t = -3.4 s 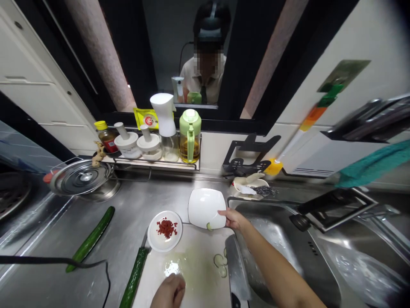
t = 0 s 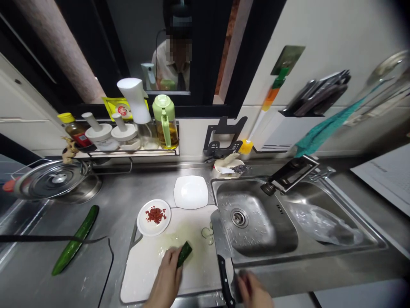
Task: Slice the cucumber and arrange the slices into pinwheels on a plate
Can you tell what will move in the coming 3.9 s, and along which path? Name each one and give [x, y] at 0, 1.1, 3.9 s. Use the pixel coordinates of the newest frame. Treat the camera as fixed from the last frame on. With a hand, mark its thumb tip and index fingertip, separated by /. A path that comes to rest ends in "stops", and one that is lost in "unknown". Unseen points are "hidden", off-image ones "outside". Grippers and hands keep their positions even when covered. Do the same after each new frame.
black-handled kitchen knife: [220, 252] [196, 246] [192, 258]
left hand: [176, 267]/[182, 248] [181, 259]/[183, 244] [184, 255]/[188, 249]

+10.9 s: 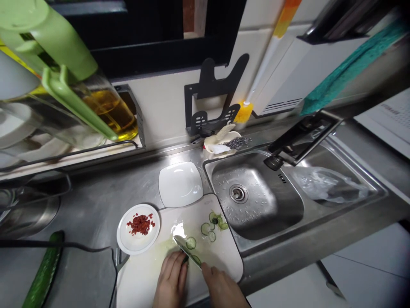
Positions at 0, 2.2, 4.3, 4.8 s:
black-handled kitchen knife: [189, 253] [217, 275] hidden hidden
left hand: [183, 265]/[186, 254] [184, 244]/[186, 240] [184, 264]/[185, 254] [184, 263]/[185, 254]
right hand: [216, 282]/[202, 271] outside/[231, 294] unknown

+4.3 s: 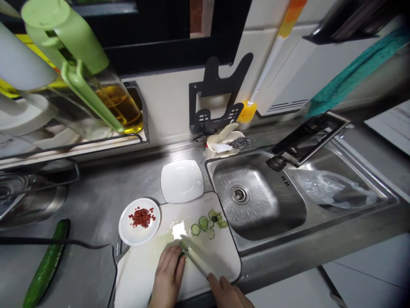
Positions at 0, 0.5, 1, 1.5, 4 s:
black-handled kitchen knife: hidden hidden [191, 253] [186, 245] [188, 248]

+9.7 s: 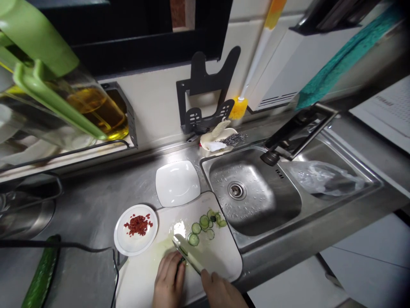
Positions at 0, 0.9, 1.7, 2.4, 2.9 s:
black-handled kitchen knife: [190, 254] [182, 248] hidden hidden [189, 257]
right hand: [217, 285]/[204, 279] [207, 271]/[195, 266] unknown

